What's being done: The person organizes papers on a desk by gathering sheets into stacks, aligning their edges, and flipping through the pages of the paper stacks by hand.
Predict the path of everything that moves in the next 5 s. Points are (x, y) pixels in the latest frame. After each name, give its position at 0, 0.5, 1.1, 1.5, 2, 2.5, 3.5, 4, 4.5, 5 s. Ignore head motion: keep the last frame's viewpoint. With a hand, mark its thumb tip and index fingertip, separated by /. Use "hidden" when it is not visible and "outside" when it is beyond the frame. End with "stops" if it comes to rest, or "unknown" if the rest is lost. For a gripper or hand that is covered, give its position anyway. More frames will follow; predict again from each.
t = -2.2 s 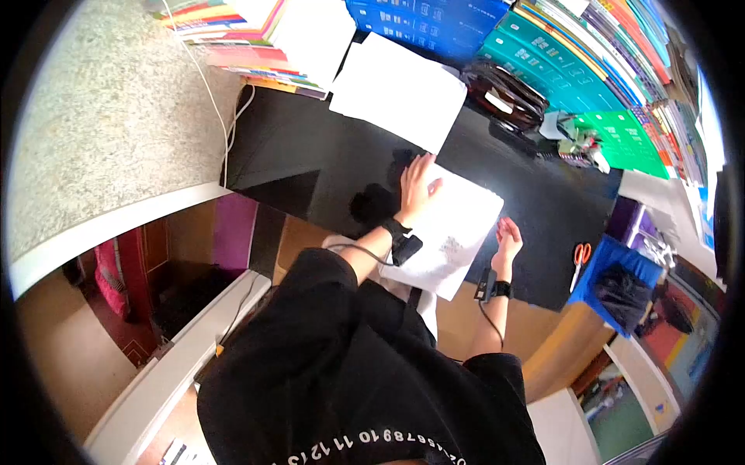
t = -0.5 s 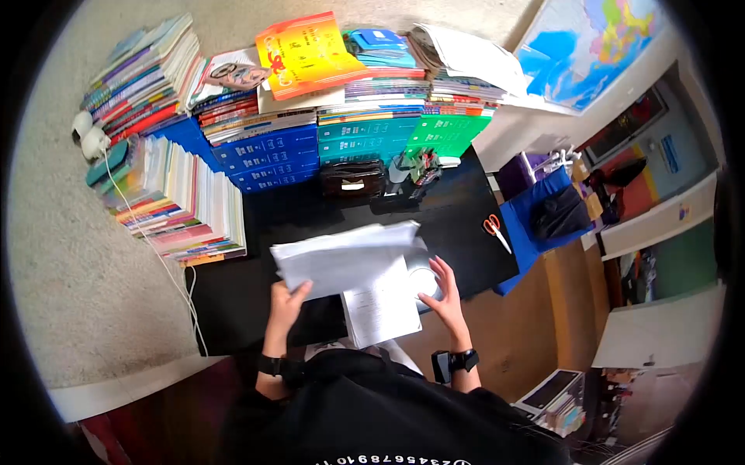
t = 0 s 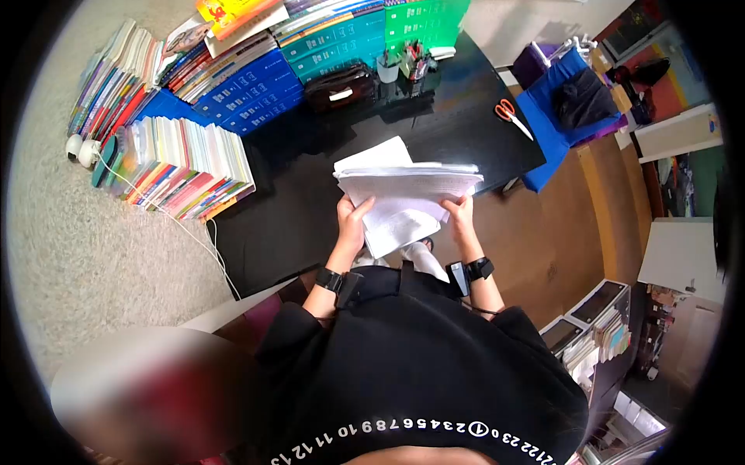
sheaf of white handwritten papers: (407, 193) (412, 194) (406, 212) (413, 188) (402, 206) (409, 203) (456, 246) (385, 195) stops
left hand: (373, 199)/(370, 187) (385, 205)/(379, 192) (376, 219)/(366, 201) (387, 201)/(383, 196) (377, 215)/(379, 208) (376, 216)/(378, 208) (390, 237)/(394, 223) (384, 240)/(390, 241) (383, 234)/(374, 223) (376, 231)/(364, 225)
right hand: (439, 201)/(440, 188) (435, 208)/(435, 199) (434, 206)/(433, 197) (423, 198)/(427, 190) (425, 202)/(425, 196) (420, 203)/(417, 199) (459, 215)/(457, 214) (431, 219)/(432, 212) (432, 219)/(433, 206) (428, 221)/(431, 201)

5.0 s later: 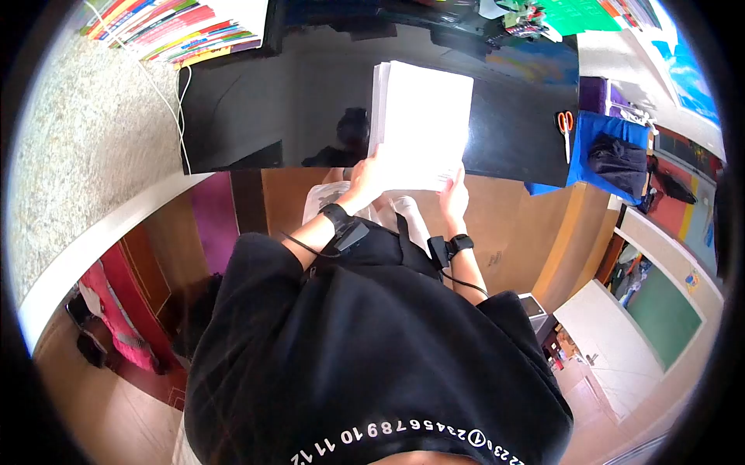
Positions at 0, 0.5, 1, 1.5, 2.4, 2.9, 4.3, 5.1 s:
thick stack of white printed papers: (380, 114) (396, 94) (435, 126) (467, 146) stops
sheaf of white handwritten papers: (426, 127) (428, 126) (428, 122) (465, 142) stops
bundle of folded white test papers: hidden hidden hidden hidden hidden hidden (500, 105) (469, 130)
left hand: (396, 166)/(384, 152) (382, 144)/(374, 128) (388, 108)/(382, 89) (375, 106)/(349, 89) (298, 219)/(299, 216) (307, 179)/(306, 169) (458, 120)/(452, 99) (447, 139)/(445, 110)
right hand: (448, 180)/(462, 162) (452, 180)/(464, 164) (449, 151)/(459, 134) (530, 103)/(526, 94) unknown

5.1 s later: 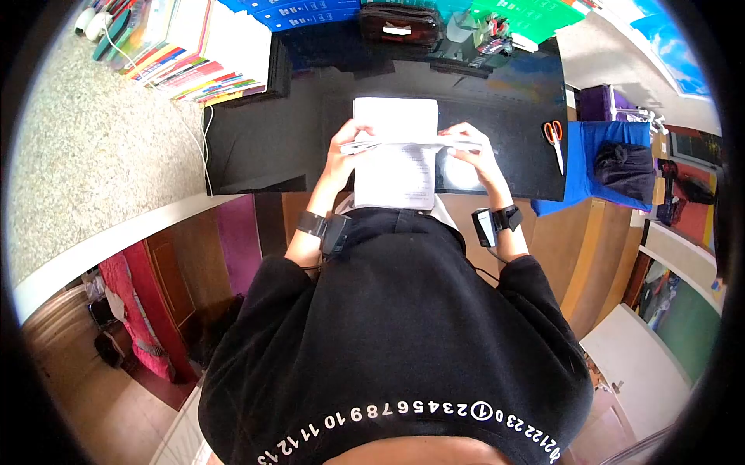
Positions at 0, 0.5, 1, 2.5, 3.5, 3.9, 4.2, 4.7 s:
sheaf of white handwritten papers: (395, 163) (395, 163) (395, 163) (395, 163) (395, 163) (361, 120) (367, 127) (387, 124)
bundle of folded white test papers: (410, 144) (416, 133) (416, 155) (435, 154) (476, 134) (480, 129) stops
left hand: (378, 152)/(376, 129) (385, 143)/(370, 109) (380, 164)/(375, 159) (411, 178)/(404, 181) (360, 114)/(350, 98) (360, 118)/(351, 107) (362, 117)/(356, 106) (361, 122)/(365, 111)
right hand: (449, 154)/(447, 135) (438, 149)/(438, 132) (435, 153)/(435, 144) (462, 185)/(460, 174) (474, 129)/(483, 117) (357, 103)/(361, 95) (361, 106)/(366, 99) (381, 111)/(386, 106)

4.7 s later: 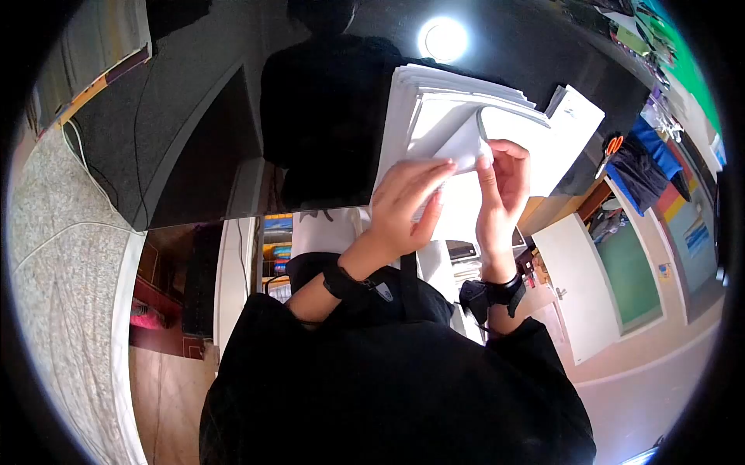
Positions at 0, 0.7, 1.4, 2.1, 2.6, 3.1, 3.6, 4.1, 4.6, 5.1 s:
thick stack of white printed papers: (428, 122) (428, 122) (428, 122) (428, 122) (446, 155) (439, 128) (445, 141) (459, 170) (472, 99) (476, 97)
sheaf of white handwritten papers: (468, 157) (490, 172) (471, 178) (471, 178) (476, 178) (468, 163) (469, 175) (488, 208) (459, 173) (451, 172)
left hand: (437, 187)/(451, 165) (486, 225)/(483, 171) (430, 186)/(445, 177) (438, 174)/(440, 159) (402, 146)/(421, 144) (397, 148)/(413, 137) (420, 154)/(430, 150) (418, 152)/(424, 149) (409, 149)/(412, 157) (406, 148)/(419, 157)
right hand: (481, 159)/(491, 144) (511, 196)/(509, 182) (517, 197)/(497, 168) (512, 188)/(493, 162) (517, 194)/(495, 162) (501, 184)/(491, 160) (515, 195)/(490, 161) (524, 234)/(522, 208) (509, 226)/(504, 215) (513, 193)/(515, 183)

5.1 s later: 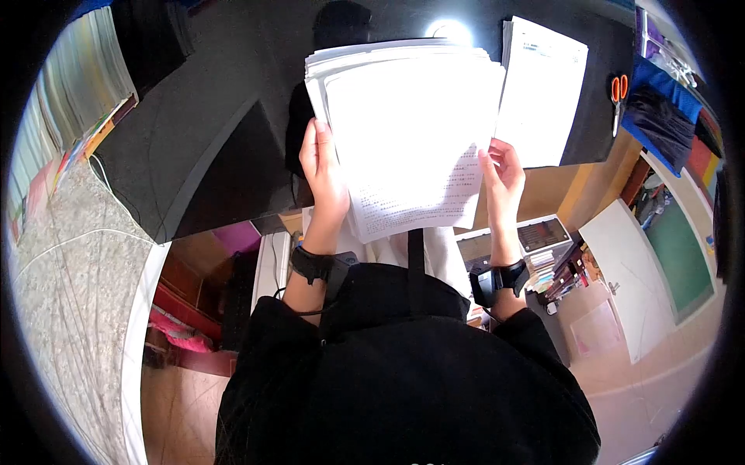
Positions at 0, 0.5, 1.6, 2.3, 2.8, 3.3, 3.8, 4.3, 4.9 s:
thick stack of white printed papers: (384, 56) (385, 53) (395, 130) stops
sheaf of white handwritten papers: (410, 146) (420, 146) (439, 148) (509, 206) (522, 207) (448, 148) (465, 155) (497, 154) (482, 200)
left hand: (318, 124)/(340, 130) (328, 121)/(345, 117) (375, 142)/(360, 131) (463, 234)/(481, 214) (490, 266)/(500, 232) (373, 153)/(334, 127) (421, 178)/(418, 163) (480, 210)/(476, 168) (464, 225)/(455, 198)
right hand: (482, 153)/(487, 143) (495, 151)/(495, 155) (505, 154)/(504, 153) (502, 187)/(497, 177) (505, 172)/(499, 161) (510, 155)/(504, 150) (506, 151)/(501, 139) (503, 165)/(496, 144) (514, 184)/(514, 159)

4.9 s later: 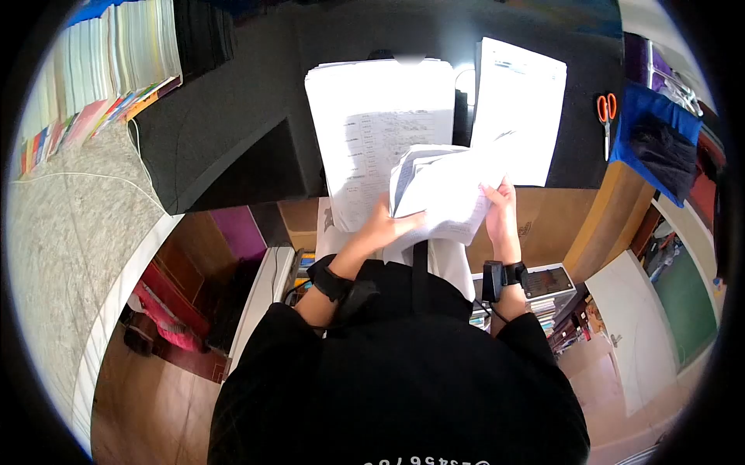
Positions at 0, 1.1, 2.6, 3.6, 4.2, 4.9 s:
thick stack of white printed papers: (380, 130) (380, 130) (380, 130) (380, 130) (380, 130) (381, 153)
sheaf of white handwritten papers: (448, 195) (477, 307) (450, 242) (358, 228) (386, 152) (386, 150)
left hand: (425, 211)/(421, 190) (424, 335)/(431, 315) (398, 326)/(407, 299) (325, 255)/(339, 243) (347, 187)/(333, 169) (362, 176)/(310, 146)
right hand: (482, 184)/(485, 164) (522, 287)/(520, 269) (443, 279)/(438, 249) (422, 265)/(454, 231) (428, 163)/(453, 137) (423, 149)/(456, 126)

